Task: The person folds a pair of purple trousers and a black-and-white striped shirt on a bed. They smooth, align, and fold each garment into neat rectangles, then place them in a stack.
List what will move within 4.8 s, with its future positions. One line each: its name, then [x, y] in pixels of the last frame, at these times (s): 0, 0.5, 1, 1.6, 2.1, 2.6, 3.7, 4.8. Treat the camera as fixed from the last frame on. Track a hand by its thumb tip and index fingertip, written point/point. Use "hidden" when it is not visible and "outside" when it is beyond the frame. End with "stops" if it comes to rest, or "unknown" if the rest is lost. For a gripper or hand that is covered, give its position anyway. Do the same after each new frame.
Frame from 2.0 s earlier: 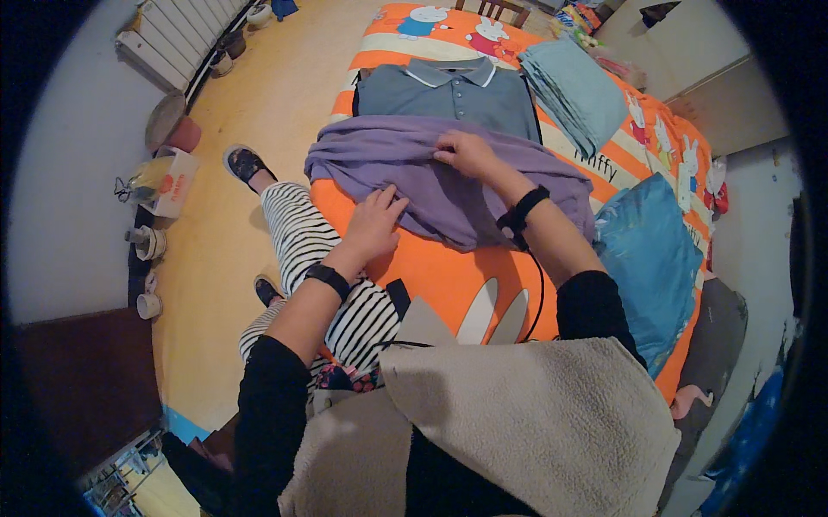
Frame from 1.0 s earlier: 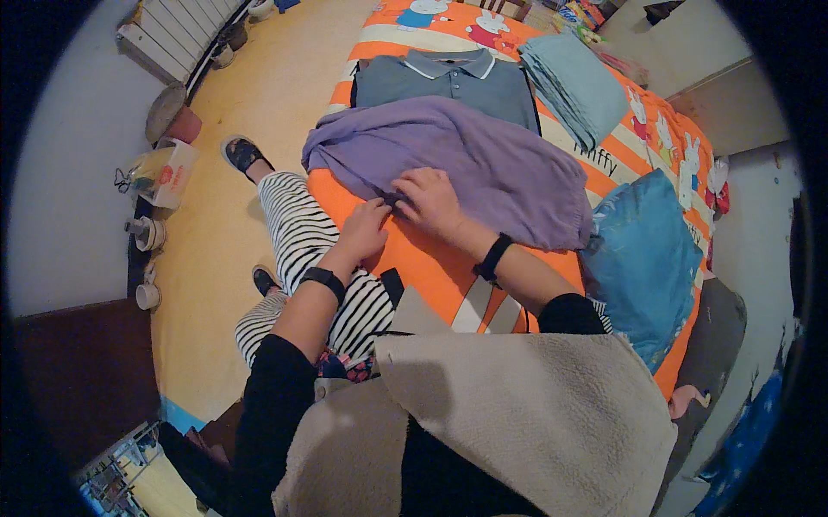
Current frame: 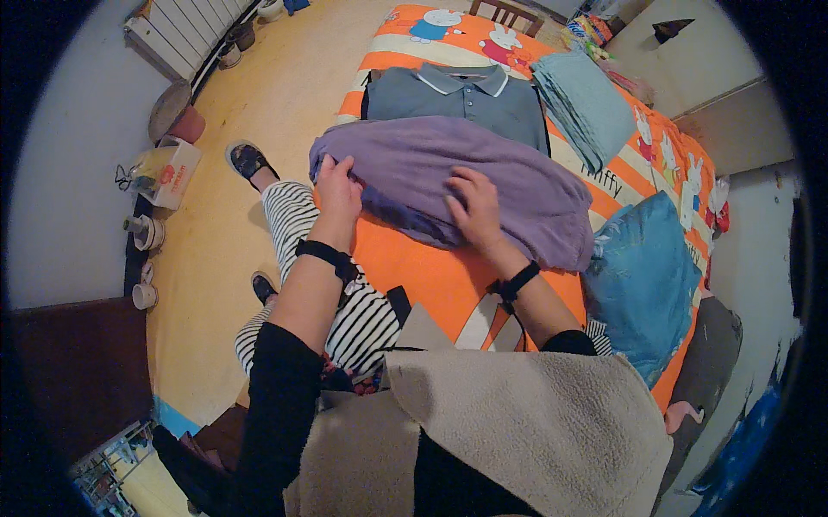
purple trousers: [446, 178] [448, 180] [450, 183] [469, 187] [468, 186] [462, 191] [465, 191] [431, 171]
left hand: [352, 156]/[346, 143] [326, 136]/[318, 126] [318, 152]/[311, 145] [414, 223]/[407, 211] [442, 265]/[454, 248] [429, 277]/[439, 271] [465, 265]/[467, 256] [409, 208]/[433, 217]
right hand: [452, 199]/[453, 181] [464, 211]/[465, 186] [460, 212]/[461, 185] [573, 259]/[577, 253] [590, 247]/[586, 245] [575, 257]/[575, 254] [623, 230]/[614, 220] [499, 198]/[483, 184]

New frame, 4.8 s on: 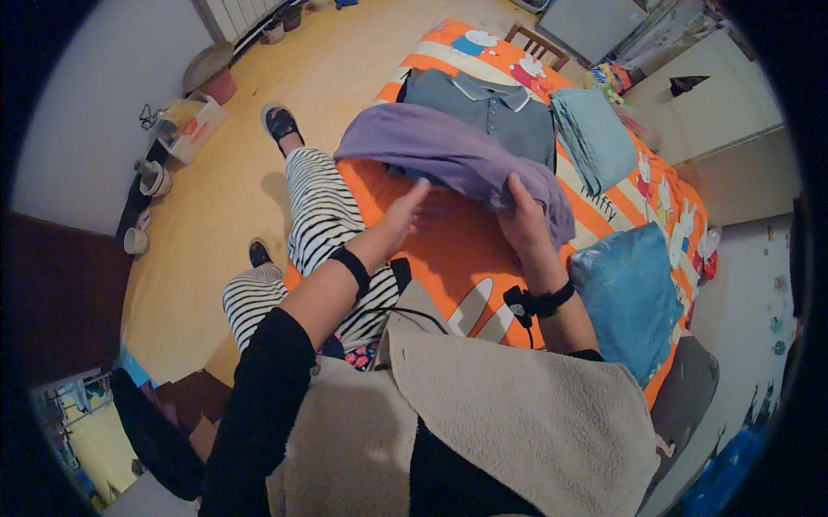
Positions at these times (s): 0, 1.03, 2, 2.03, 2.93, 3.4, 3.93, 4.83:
purple trousers: [455, 153] [491, 97] [405, 224] [404, 223] [432, 213] [408, 213] [447, 219] [434, 234]
left hand: [430, 182]/[446, 198] [257, 72]/[250, 67] [295, 221]/[287, 200] [300, 224]/[292, 201] [248, 195]/[250, 185] [214, 209]/[221, 199] [201, 197]/[212, 186] [141, 202]/[153, 193]
right hand: [510, 184]/[497, 173] [676, 175]/[658, 145] [468, 217]/[467, 185] [448, 218]/[444, 180] [332, 246]/[312, 211] [410, 262]/[404, 231] [566, 264]/[554, 262] [585, 272]/[582, 262]

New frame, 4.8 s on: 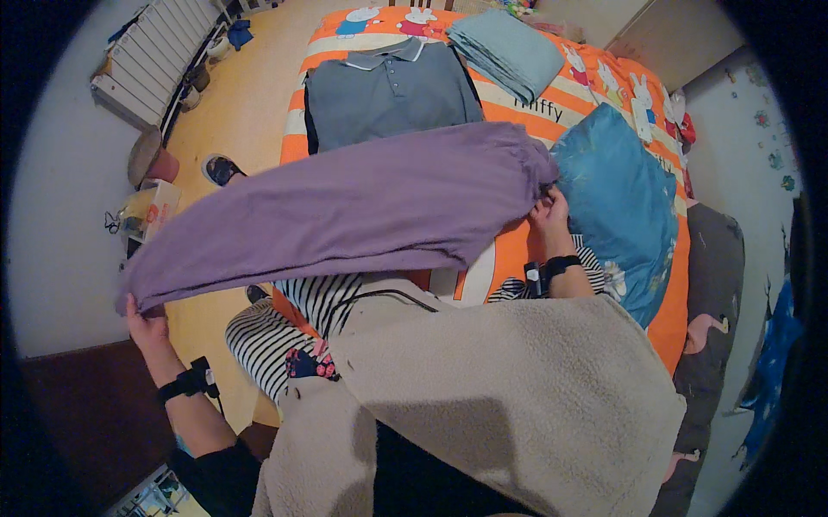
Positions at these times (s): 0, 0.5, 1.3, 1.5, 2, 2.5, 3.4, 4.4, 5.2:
purple trousers: [375, 204] [380, 216] [386, 213] [386, 217] [358, 218] [302, 147] [364, 188] [398, 166] [394, 159]
left hand: [128, 292]/[135, 281] [144, 296]/[151, 285] [148, 298]/[155, 289] [150, 298]/[157, 288] [118, 269]/[126, 257] [66, 302]/[70, 289] [321, 112]/[317, 84] [334, 243]/[333, 235] [340, 253]/[338, 250]
right hand: [554, 180]/[548, 172] [538, 176]/[545, 174] [553, 176]/[556, 179] [543, 194]/[551, 196] [563, 91]/[549, 90] [577, 38]/[566, 36] [386, 127]/[351, 108] [484, 111]/[483, 115] [338, 158]/[337, 152]

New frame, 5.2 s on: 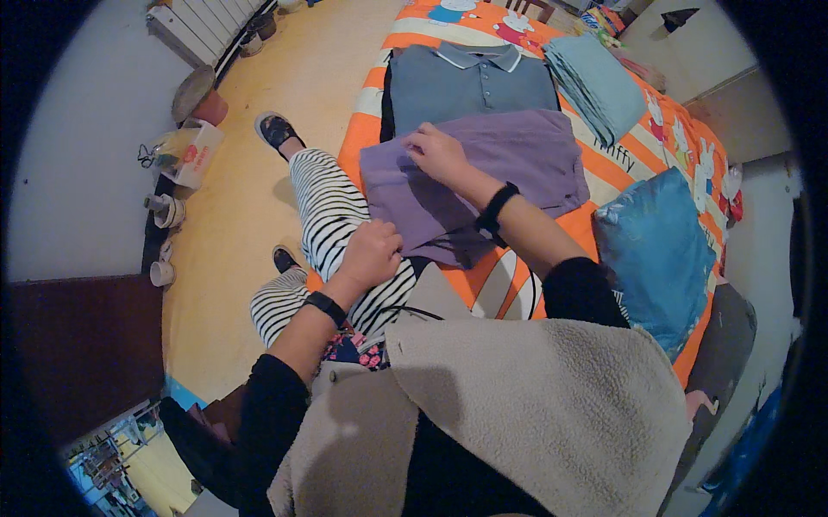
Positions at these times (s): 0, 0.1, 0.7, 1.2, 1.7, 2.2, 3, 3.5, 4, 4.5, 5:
left hand: [395, 254]/[394, 250] [395, 253]/[393, 249] [396, 257]/[397, 253] [395, 237]/[390, 234] [395, 233]/[384, 202] [393, 241]/[393, 207] [391, 233]/[393, 199] [390, 232]/[397, 208] [393, 236]/[400, 226] [395, 237]/[401, 230] [394, 231]/[399, 213]
right hand: [412, 152]/[412, 146] [403, 149]/[403, 145] [401, 143]/[399, 135] [416, 209]/[407, 189] [515, 143]/[517, 138] [489, 162]/[490, 141] [505, 188]/[505, 165] [512, 143]/[516, 123] [436, 144]/[427, 124] [395, 163]/[381, 149] [492, 197]/[488, 176]

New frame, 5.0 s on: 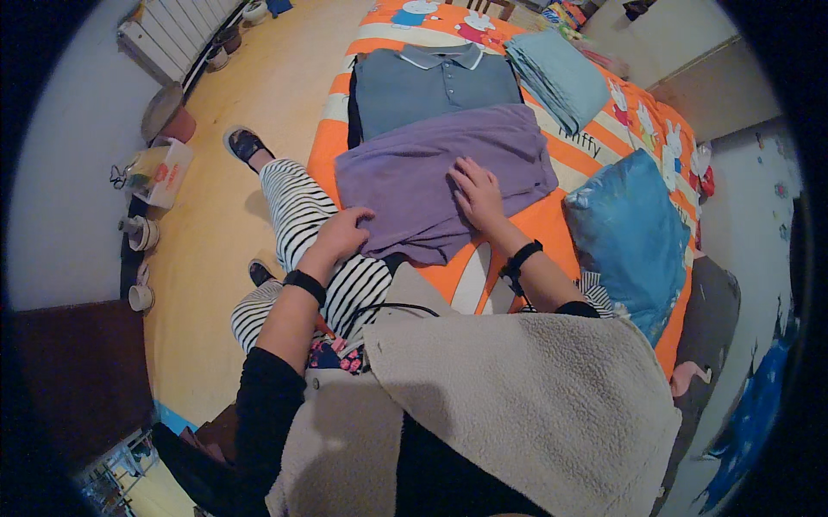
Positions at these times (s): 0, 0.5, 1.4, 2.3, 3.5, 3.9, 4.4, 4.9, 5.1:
purple trousers: [442, 174] [438, 176] [436, 160] [428, 210] [485, 212] stops
left hand: [366, 234]/[370, 216] [357, 207]/[343, 198] [290, 161]/[306, 139] [321, 227]/[328, 208] [394, 231]/[391, 221] [389, 235]/[389, 222] [390, 235]/[392, 222] [396, 241]/[399, 226] [397, 241]/[401, 226]
right hand: [461, 193]/[455, 173] [537, 166]/[558, 155] [582, 146]/[577, 134] [403, 220]/[397, 195] [485, 274]/[469, 282] [453, 188]/[454, 154] [486, 186]/[496, 158] [545, 206]/[559, 196] [545, 216]/[535, 215]

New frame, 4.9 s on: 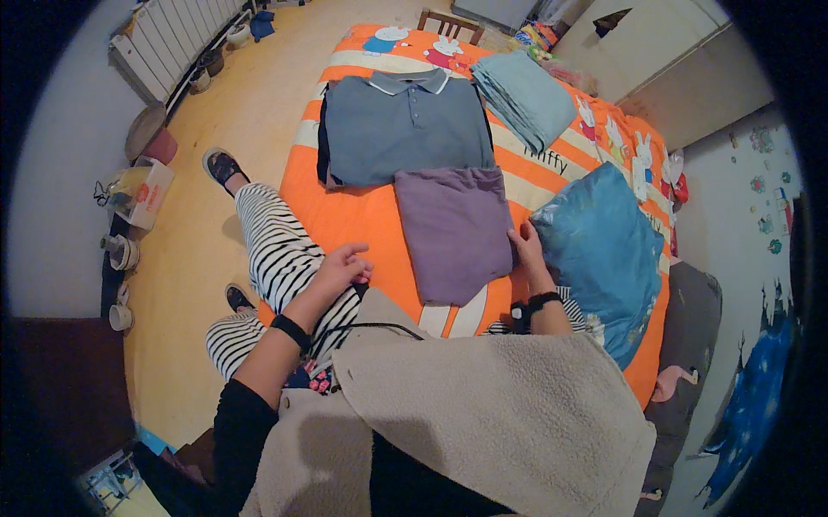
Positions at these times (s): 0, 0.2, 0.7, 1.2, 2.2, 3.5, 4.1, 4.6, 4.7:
purple trousers: [454, 233] [456, 233] [453, 223] [416, 83] [410, 133] [356, 142] [347, 142] [351, 162] [352, 177]
left hand: [364, 263]/[366, 249] [365, 263]/[369, 249] [367, 264]/[370, 248] [366, 265]/[371, 249] [367, 262]/[371, 253] [280, 162]/[277, 154] [266, 140]/[265, 134] [231, 158]/[236, 147] [236, 165]/[242, 157]
right hand: [513, 225]/[526, 214] [512, 235]/[503, 235] [507, 212]/[492, 201] [514, 71]/[494, 63] [402, 131]/[410, 112] [428, 132]/[441, 115] [431, 115]/[450, 112] [464, 126]/[464, 121] [466, 134]/[463, 129]

